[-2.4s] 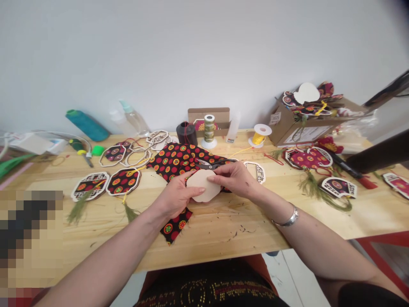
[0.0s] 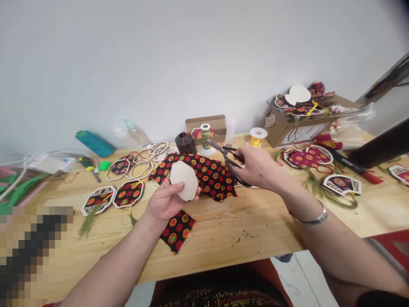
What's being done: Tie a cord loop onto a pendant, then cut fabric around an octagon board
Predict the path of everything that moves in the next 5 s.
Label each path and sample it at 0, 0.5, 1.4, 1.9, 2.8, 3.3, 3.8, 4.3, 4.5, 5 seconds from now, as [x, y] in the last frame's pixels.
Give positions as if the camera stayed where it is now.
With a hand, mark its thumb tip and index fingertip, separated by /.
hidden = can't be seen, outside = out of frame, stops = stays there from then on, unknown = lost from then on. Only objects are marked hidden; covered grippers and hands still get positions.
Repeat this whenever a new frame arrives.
cream octagon board: [184, 180] [187, 180] [189, 180] [190, 180] [190, 180] [190, 180] [191, 182] [192, 183] [193, 183] [185, 175]
black-handled scissors: [230, 159] [225, 166] [226, 168] [224, 181] [226, 184] [227, 183] [227, 183] [226, 183] [226, 183] [232, 168]
left hand: [189, 184]/[190, 161] [192, 182]/[191, 161] [193, 182]/[192, 162] [194, 182]/[188, 160] [194, 183]/[188, 160] [193, 183]/[187, 160] [195, 184]/[188, 161] [196, 185]/[195, 173] [196, 185]/[192, 171] [187, 178]/[186, 160]
right hand: [231, 166]/[238, 165] [221, 172]/[225, 171] [217, 175]/[220, 172] [216, 195]/[227, 188] [216, 196]/[232, 194] [217, 194]/[231, 197] [216, 196]/[233, 193] [215, 194]/[229, 196] [215, 192]/[225, 196] [218, 172]/[235, 178]

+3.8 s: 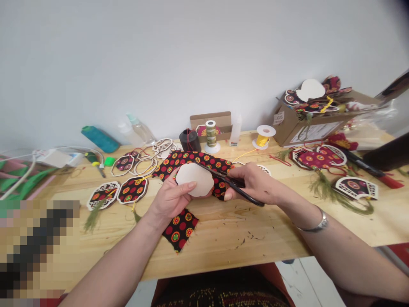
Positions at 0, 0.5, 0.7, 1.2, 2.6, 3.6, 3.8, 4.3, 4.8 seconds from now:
cream octagon board: [195, 180] [196, 181] [197, 181] [189, 173] [211, 195] [212, 198] [211, 198] [208, 195] [209, 195]
black-handled scissors: [233, 182] [232, 182] [232, 183] [237, 167] [230, 171] [229, 177] [228, 178] [237, 183] [234, 185]
thin dark fabric scrap: hidden hidden hidden hidden hidden hidden hidden [212, 189] [211, 200]
left hand: [199, 182]/[192, 158] [200, 184]/[199, 171] [200, 183]/[197, 169] [191, 176]/[190, 157] [213, 197]/[218, 176] [214, 199]/[216, 184] [215, 199]/[217, 187] [212, 197]/[215, 181] [210, 197]/[214, 180]
right hand: [221, 195]/[238, 193] [220, 194]/[234, 196] [220, 191]/[230, 196] [223, 171]/[241, 177] [217, 194]/[225, 180] [213, 193]/[223, 183] [213, 192]/[222, 184] [231, 201]/[231, 188] [229, 198]/[233, 191]

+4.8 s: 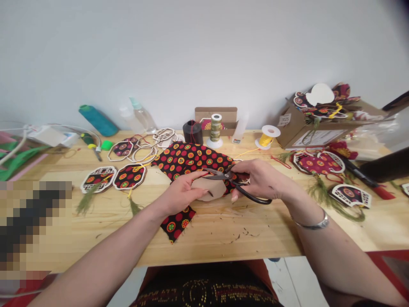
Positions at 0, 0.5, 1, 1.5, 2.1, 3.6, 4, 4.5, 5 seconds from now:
cream octagon board: [209, 188] [208, 188] [208, 189] [208, 190] [206, 187] [213, 196] [212, 193] [216, 180] [214, 182]
black-handled scissors: [235, 181] [235, 180] [238, 180] [238, 179] [239, 165] [224, 163] stops
thin dark fabric scrap: [210, 194] [210, 194] [209, 195] [208, 196] [208, 194] [212, 202] [212, 199] [216, 187] [213, 189]
left hand: [211, 190]/[215, 174] [211, 190]/[214, 175] [211, 193]/[218, 179] [211, 193]/[217, 180] [209, 191]/[212, 172] [210, 201]/[220, 169] [212, 198]/[218, 178] [198, 165]/[205, 160] [195, 163]/[208, 178]
right hand: [230, 193]/[234, 187] [229, 193]/[236, 187] [232, 192]/[241, 185] [237, 187]/[246, 181] [240, 172]/[249, 173] [213, 189]/[216, 198] [214, 184]/[213, 190] [221, 170]/[220, 176] [221, 173]/[218, 176]

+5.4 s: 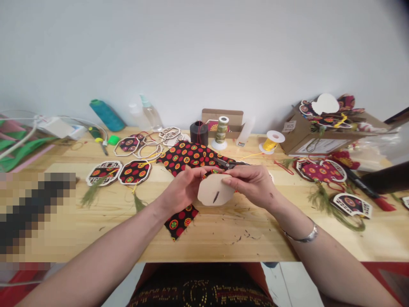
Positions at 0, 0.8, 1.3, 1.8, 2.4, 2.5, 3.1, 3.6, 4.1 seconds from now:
cream octagon board: [215, 189] [216, 187] [216, 186] [216, 185] [218, 186] [217, 186] [217, 187] [217, 186] [210, 177]
thin dark fabric scrap: [216, 197] [215, 194] [215, 193] [216, 192] [217, 192] [217, 193] [216, 193] [216, 193] [211, 183]
left hand: [192, 165]/[217, 177] [219, 193]/[220, 179] [219, 189]/[225, 179] [220, 189]/[224, 175] [213, 184]/[221, 173] [209, 174]/[220, 174] [219, 189]/[222, 178] [217, 187]/[222, 175] [212, 179]/[215, 166]
right hand: [224, 180]/[218, 180] [222, 177]/[218, 180] [222, 177]/[219, 180] [223, 176]/[220, 180] [222, 176]/[218, 176] [223, 176]/[218, 176] [221, 176]/[219, 179] [220, 174]/[219, 178] [233, 181]/[216, 185]

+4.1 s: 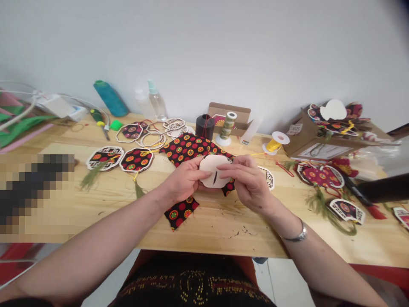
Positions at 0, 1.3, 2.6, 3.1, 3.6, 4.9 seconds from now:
cream octagon board: [215, 171] [221, 180] [222, 179] [223, 181] [222, 184] [221, 180]
thin dark fabric scrap: [215, 177] [220, 200] [220, 199] [223, 202] [224, 206] [222, 199]
left hand: [217, 173]/[221, 161] [215, 194]/[231, 169] [220, 184]/[227, 177] [220, 172]/[223, 174] [220, 180]/[226, 173] [222, 182]/[224, 166]
right hand: [238, 177]/[221, 179] [226, 172]/[226, 174] [226, 172]/[226, 172] [226, 172]/[227, 176] [225, 177]/[230, 181] [225, 172]/[225, 174]

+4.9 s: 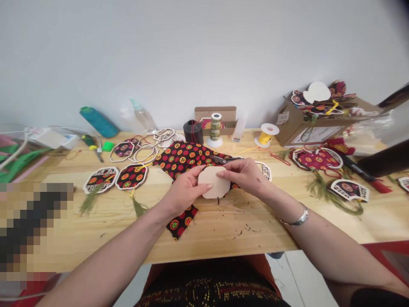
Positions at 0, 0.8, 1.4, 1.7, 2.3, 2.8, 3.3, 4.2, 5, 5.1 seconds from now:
cream octagon board: [214, 182] [214, 182] [214, 183] [215, 184] [215, 183] [205, 170] [199, 164] [206, 172] [214, 182] [214, 182]
thin dark fabric scrap: [218, 201] [218, 201] [219, 204] [221, 206] [220, 203] [222, 192] hidden hidden hidden hidden
left hand: [215, 184]/[216, 168] [214, 179]/[217, 168] [213, 177]/[216, 168] [218, 190]/[218, 175] [217, 188]/[219, 170] [206, 175]/[208, 158] [200, 169]/[196, 149] [205, 175]/[208, 157] [217, 187]/[218, 168] [217, 186]/[218, 169]
right hand: [217, 174]/[218, 176] [217, 172]/[217, 176] [218, 173]/[218, 177] [218, 174]/[221, 181] [218, 173]/[220, 179] [216, 173]/[221, 187] [228, 245]/[236, 241] [219, 166]/[221, 182] [218, 173]/[222, 179] [218, 173]/[226, 181]

